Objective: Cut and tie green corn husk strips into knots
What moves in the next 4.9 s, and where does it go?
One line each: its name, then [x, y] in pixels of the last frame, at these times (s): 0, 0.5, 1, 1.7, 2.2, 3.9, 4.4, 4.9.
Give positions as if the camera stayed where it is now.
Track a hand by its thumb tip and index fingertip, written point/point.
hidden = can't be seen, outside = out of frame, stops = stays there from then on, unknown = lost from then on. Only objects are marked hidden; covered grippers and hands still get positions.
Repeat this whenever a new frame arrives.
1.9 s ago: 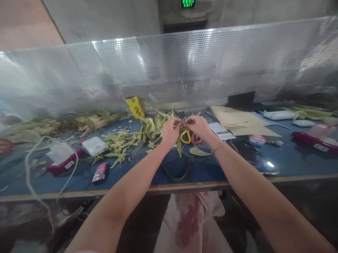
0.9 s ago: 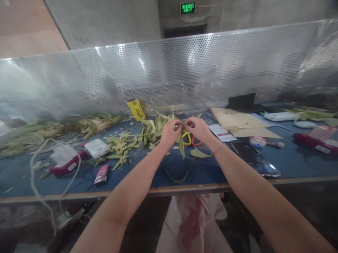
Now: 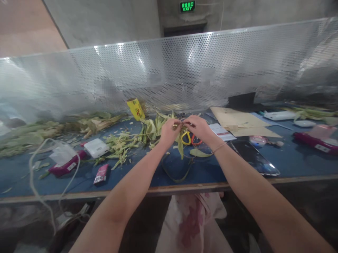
right hand: [186, 124]/[182, 125] [187, 124]/[184, 127] [187, 128]/[186, 130] [184, 128]/[186, 132] [183, 124]/[188, 129] [183, 127]/[188, 131] stops

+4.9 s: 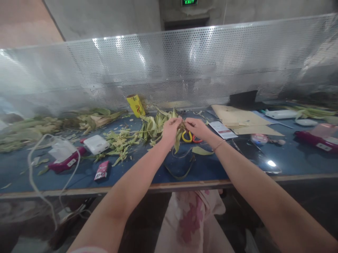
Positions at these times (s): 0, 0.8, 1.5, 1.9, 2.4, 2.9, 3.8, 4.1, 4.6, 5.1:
knotted green corn husk strip: [180, 131] [180, 131] [181, 128] [184, 131] [172, 125] [159, 118] [165, 121] [167, 123] [164, 124] [163, 124]
scissors with red and yellow handles: [191, 134] [191, 134] [191, 134] [191, 134] [190, 132] [195, 132] [192, 119] [191, 121] stops
left hand: [183, 118]/[182, 121] [184, 122]/[183, 123] [182, 121]/[183, 124] [190, 123]/[186, 124] [170, 117]/[167, 118] [164, 115]/[160, 117] [169, 114]/[164, 116] [169, 115]/[167, 117] [166, 116]/[166, 115] [165, 116]/[166, 116]
right hand: [186, 125]/[189, 129] [186, 129]/[188, 133] [184, 124]/[184, 123] [187, 122]/[187, 121] [186, 136]/[192, 135] [200, 136]/[201, 138] [192, 128]/[190, 124] [187, 127]/[192, 126] [188, 131]/[190, 120] [191, 127]/[192, 121]

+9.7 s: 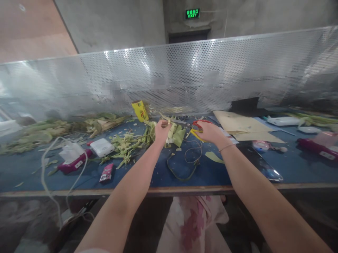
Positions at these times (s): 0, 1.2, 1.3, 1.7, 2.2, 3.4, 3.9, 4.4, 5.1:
knotted green corn husk strip: [167, 124] [167, 123] [167, 123] [168, 124] [170, 124] [169, 124] [169, 124] [170, 126] [184, 130]
scissors with red and yellow handles: [191, 126] [192, 126] [192, 125] [197, 123] [192, 129] [191, 131] [191, 131] [194, 132] [197, 139]
left hand: [171, 124]/[169, 124] [171, 125]/[168, 124] [170, 124]/[168, 124] [173, 123]/[170, 121] [175, 122]/[169, 121] [175, 123]/[169, 121] [175, 123]/[169, 122] [176, 123]/[171, 123] [186, 133]/[183, 131]
right hand: [195, 132]/[197, 129] [195, 131]/[198, 131] [195, 129]/[197, 128] [198, 127]/[201, 128] [190, 133]/[195, 133] [190, 134]/[195, 137] [191, 134]/[195, 136] [197, 136]/[199, 134] [188, 129]/[186, 129]

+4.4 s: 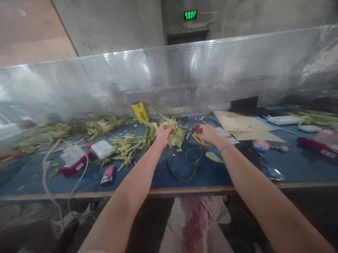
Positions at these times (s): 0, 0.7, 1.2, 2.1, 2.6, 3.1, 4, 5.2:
knotted green corn husk strip: [171, 127] [185, 131] [187, 132] [162, 123] [150, 117] stops
scissors with red and yellow handles: [194, 132] [198, 139] [198, 139] [196, 130] [190, 134] [189, 134] [191, 134] hidden
left hand: [176, 124]/[171, 123] [186, 133]/[184, 132] [189, 134]/[186, 133] [167, 119]/[165, 121] [152, 116]/[150, 115] unknown
right hand: [197, 136]/[200, 134] [189, 130]/[187, 129] [190, 131]/[187, 130] [199, 137]/[201, 136] [187, 140]/[192, 143] [186, 140]/[193, 143] [190, 142]/[192, 142] unknown

